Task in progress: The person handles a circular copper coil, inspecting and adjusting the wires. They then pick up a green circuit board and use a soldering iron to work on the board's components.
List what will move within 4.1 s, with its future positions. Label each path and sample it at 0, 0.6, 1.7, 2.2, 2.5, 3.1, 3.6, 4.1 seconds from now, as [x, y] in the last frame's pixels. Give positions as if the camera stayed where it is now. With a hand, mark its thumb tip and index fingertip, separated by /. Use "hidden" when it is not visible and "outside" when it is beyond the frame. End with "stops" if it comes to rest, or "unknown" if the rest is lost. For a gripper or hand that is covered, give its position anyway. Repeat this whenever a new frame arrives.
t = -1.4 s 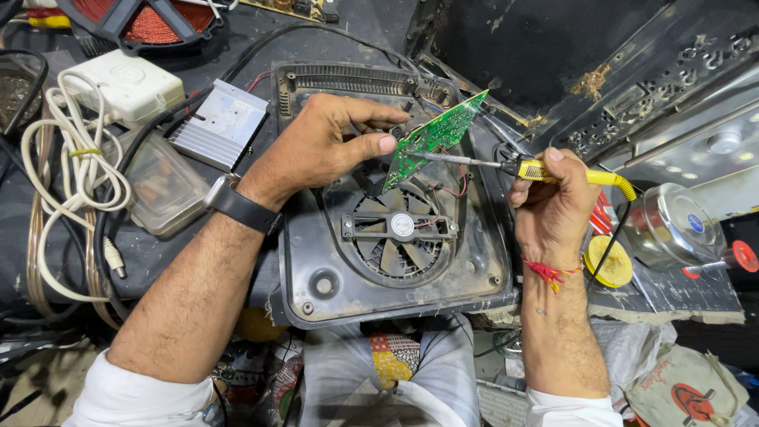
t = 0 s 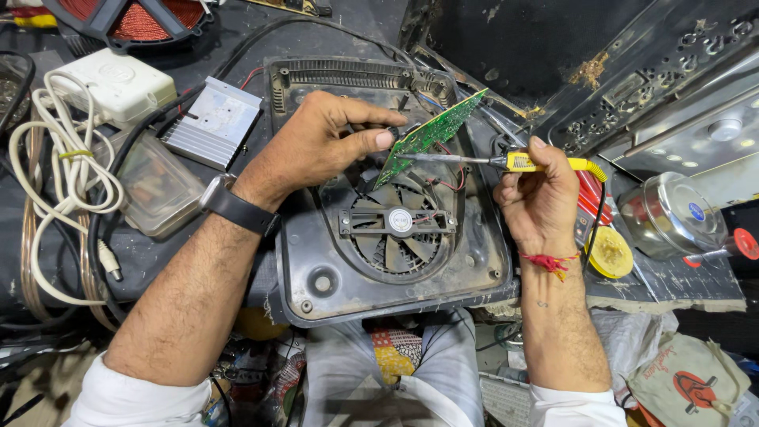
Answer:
green circuit board: [429, 136] [425, 132] [424, 132] [422, 133] [415, 127] [384, 103] stops
yellow soldering iron: [522, 163] [521, 166] [530, 174] [524, 180] [522, 182] [667, 319] [746, 406] [744, 422]
left hand: [392, 138]/[405, 113] [391, 133]/[400, 123] [394, 130]/[397, 125] [394, 129]/[391, 134] [386, 118]/[380, 121] [322, 68]/[316, 80] [367, 92]/[355, 90] [547, 211]/[538, 194]
right hand: [541, 142]/[531, 157] [543, 147]/[524, 158] [551, 160]/[534, 168] [542, 166]/[529, 179] [542, 173]/[528, 175] [687, 344]/[671, 336] [741, 426]/[727, 415] outside/[732, 426]

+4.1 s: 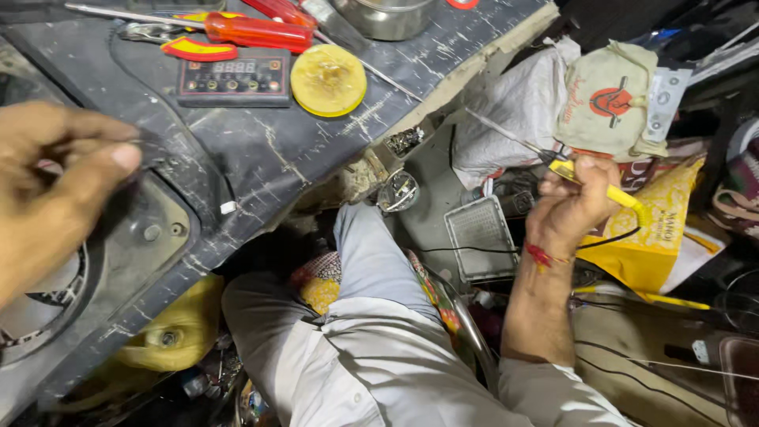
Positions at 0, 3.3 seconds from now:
yellow soldering iron: [565, 167] [541, 86]

